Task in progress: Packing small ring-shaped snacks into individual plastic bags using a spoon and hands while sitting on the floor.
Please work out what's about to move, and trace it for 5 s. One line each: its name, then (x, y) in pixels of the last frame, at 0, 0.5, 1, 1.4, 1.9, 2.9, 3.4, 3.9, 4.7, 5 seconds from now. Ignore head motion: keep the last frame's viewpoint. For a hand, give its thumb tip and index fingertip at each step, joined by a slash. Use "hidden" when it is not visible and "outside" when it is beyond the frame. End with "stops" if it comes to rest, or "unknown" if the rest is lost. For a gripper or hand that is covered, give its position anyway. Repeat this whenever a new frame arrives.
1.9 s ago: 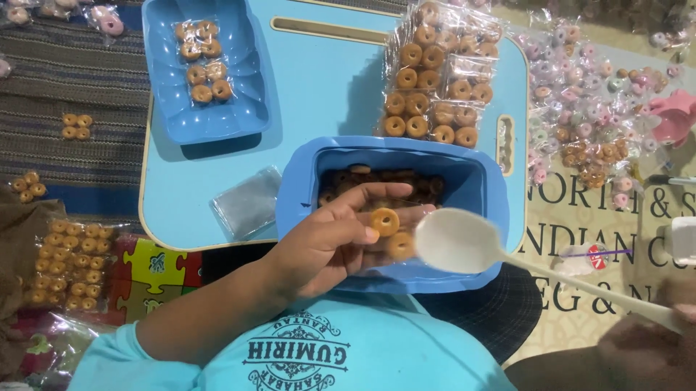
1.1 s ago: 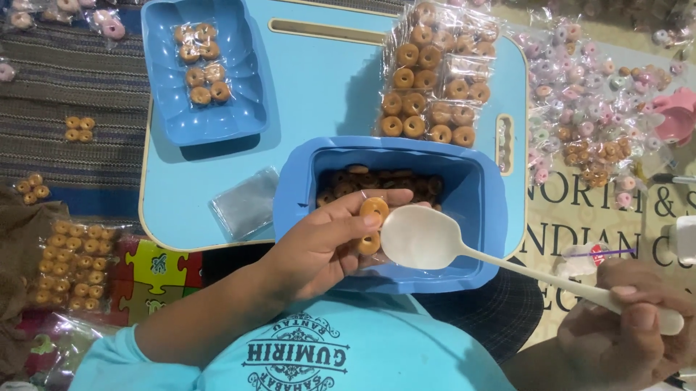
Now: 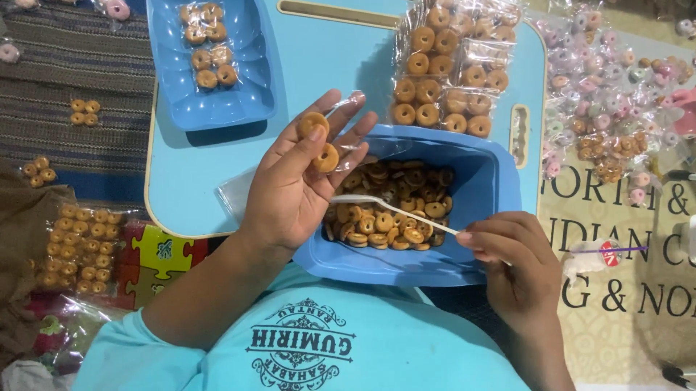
white plastic spoon: (397, 210) (415, 206) (415, 211) (410, 218) (509, 210) (535, 250) (555, 237) (556, 234) (558, 227) (479, 212)
clear bag with ring snacks: (335, 146) (335, 145) (336, 143) (338, 142) (348, 153) (388, 187) (390, 188) (389, 189) (363, 155) (353, 151)
brown ring snack: hidden hidden (338, 216) (334, 218) (421, 172) (440, 189) (414, 188) (401, 180) (374, 141) (364, 135)
left hand: (319, 134)/(335, 99) (319, 134)/(337, 98) (321, 133)/(338, 97) (323, 133)/(339, 97) (335, 147)/(356, 112) (374, 178)/(397, 158) (374, 176)/(398, 160) (374, 176)/(398, 161) (345, 150)/(369, 118) (337, 146)/(357, 113)
right hand: (477, 248)/(465, 238) (485, 227)/(480, 217) (483, 220)/(473, 212) (472, 227)/(464, 218) (617, 253)/(617, 240) (641, 327)/(643, 317) (694, 369)/(682, 325) unknown

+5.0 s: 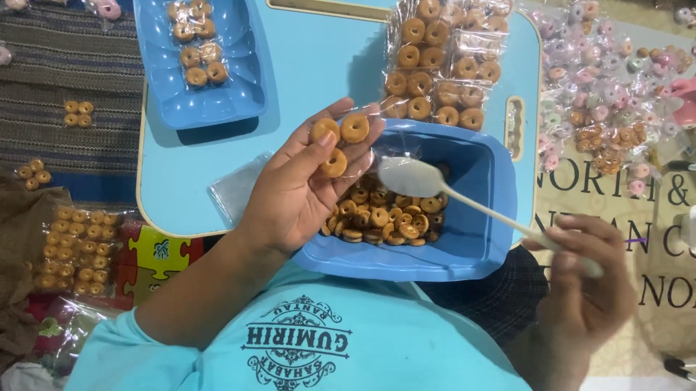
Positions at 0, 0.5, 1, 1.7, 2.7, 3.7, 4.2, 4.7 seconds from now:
white plastic spoon: (473, 204) (432, 182) (427, 185) (473, 198) (536, 191) (526, 209) (518, 214) (456, 202)
clear bag with ring snacks: (344, 144) (348, 144) (347, 144) (352, 145) (370, 154) (364, 159) (365, 164) (353, 148)
brown ring snack: (355, 128) (359, 128) (359, 129) (365, 131) (377, 142) (375, 146) (380, 149) (368, 129)
brown ring snack: hidden hidden hidden (383, 182) (401, 163) (385, 176) (377, 180) (367, 161)
left hand: (328, 140)/(347, 107) (332, 140)/(351, 106) (332, 140)/(351, 105) (338, 141)/(358, 106) (349, 146)/(373, 114) (365, 171)/(377, 113) (373, 174)/(382, 120) (361, 163)/(366, 100)
right hand: (566, 251)/(563, 239) (486, 217)/(482, 202) (487, 207)/(482, 197) (560, 223)/(561, 211) (669, 281)/(649, 263) (664, 275)/(646, 265) (658, 271)/(647, 255) (538, 224)/(539, 217)

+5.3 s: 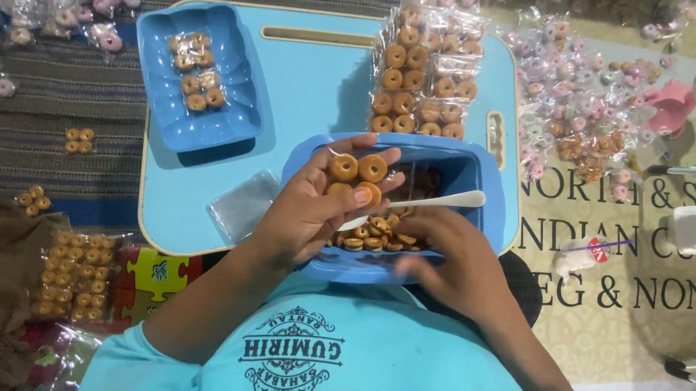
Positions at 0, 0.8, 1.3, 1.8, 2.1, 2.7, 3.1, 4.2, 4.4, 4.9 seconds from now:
clear bag with ring snacks: (357, 181) (360, 184) (386, 212) (390, 221) (397, 222) (395, 223) (394, 222) (396, 239) stops
brown ring snack: (373, 168) (372, 168) (398, 198) hidden hidden hidden hidden hidden hidden hidden
brown ring snack: (369, 195) (373, 199) (400, 222) hidden hidden hidden hidden hidden hidden hidden
left hand: (363, 193)/(372, 141) (367, 198)/(370, 138) (399, 234)/(400, 159) (406, 241)/(411, 198) (392, 220)/(397, 207) (391, 222)/(397, 207) (388, 214)/(400, 200) (376, 224)/(396, 210) (369, 220)/(391, 216) (366, 218)/(390, 216)
right hand: (389, 271)/(396, 232) (392, 279)/(396, 229) (411, 233)/(416, 215) (406, 238)/(406, 218) (408, 229)/(409, 201) (412, 225)/(413, 208) (427, 218)/(423, 205) (433, 233)/(427, 226) (435, 236)/(424, 233) (440, 239)/(425, 244)

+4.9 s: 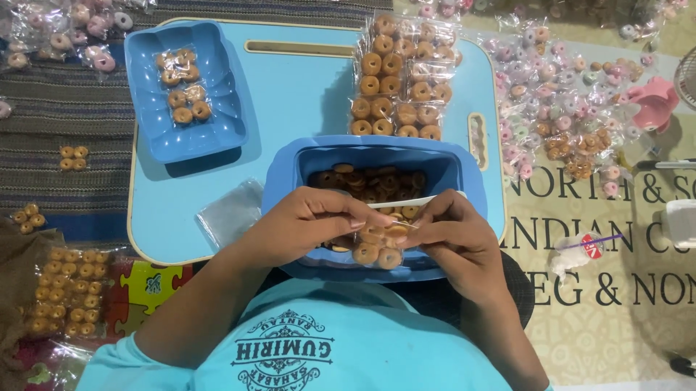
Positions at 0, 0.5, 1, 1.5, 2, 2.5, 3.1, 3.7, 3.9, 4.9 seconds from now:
clear bag with ring snacks: (380, 243) (380, 243) (381, 242) (380, 241) (383, 231) (388, 228) (384, 230) (385, 232) (377, 227) (163, 46)
left hand: (353, 220)/(375, 218) (353, 221)/(375, 219) (352, 219)/(374, 217) (361, 230)/(375, 216) (369, 230)/(378, 174) (375, 229)/(387, 190) (367, 223)/(384, 192) (359, 212)/(378, 195) (372, 218)/(379, 182) (156, 34)/(140, 19)
right hand: (426, 239)/(410, 243) (424, 243)/(407, 247) (425, 240)/(406, 244) (421, 241)/(399, 242) (439, 223)/(442, 202) (404, 238)/(423, 200) (411, 234)/(426, 203) (417, 229)/(427, 203) (415, 226)/(424, 201) (449, 259)/(453, 242)

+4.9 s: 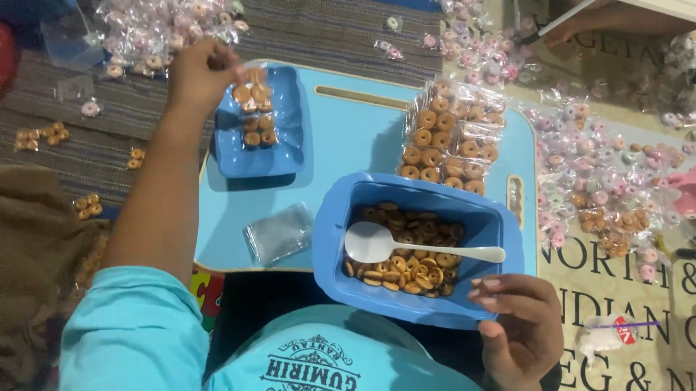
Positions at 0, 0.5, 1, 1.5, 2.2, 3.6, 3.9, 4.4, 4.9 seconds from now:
stack of empty clear bags: (278, 234) (278, 234) (289, 234) (276, 226) (428, 375) (529, 265) (533, 266) (541, 269) (541, 269)
single empty clear bag: hidden hidden hidden hidden hidden (408, 331) (426, 231) (422, 279) (413, 261)
left hand: (239, 72)/(230, 60) (231, 85)/(229, 73) (281, 243)/(277, 235) (266, 217)/(267, 218) (412, 378)/(418, 376) (399, 328)/(394, 328) (415, 247)/(410, 245) (421, 274)/(411, 275) (405, 300)/(422, 242)
right hand: (489, 317)/(493, 300) (470, 296)/(478, 280) (472, 285)/(481, 270) (464, 278)/(468, 266) (398, 296)/(347, 288) (549, 263)/(579, 246) (515, 268)/(527, 243) (440, 274)/(436, 251) (436, 269)/(438, 257)

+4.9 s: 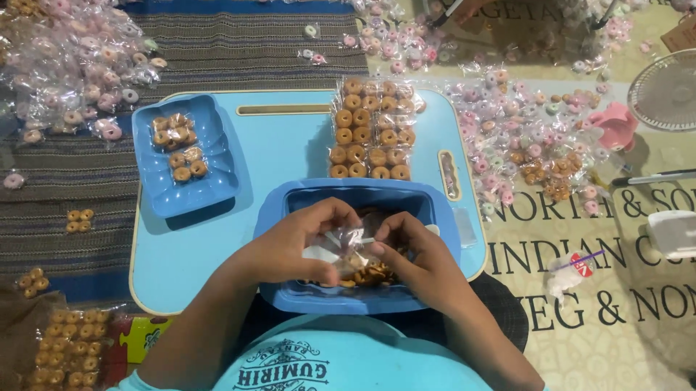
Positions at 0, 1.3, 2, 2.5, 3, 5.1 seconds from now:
single empty clear bag: (348, 248) (354, 252) (357, 257) (361, 254) (356, 253) (345, 204)
left hand: (332, 283)/(356, 229) (339, 254)/(340, 243) (344, 257)/(345, 254) (344, 256)/(346, 250) (339, 251)/(342, 245) (330, 222)/(274, 197)
right hand: (373, 250)/(375, 239) (368, 255)/(366, 241) (366, 267)/(368, 255) (380, 254)/(370, 242) (424, 260)/(411, 222) unknown

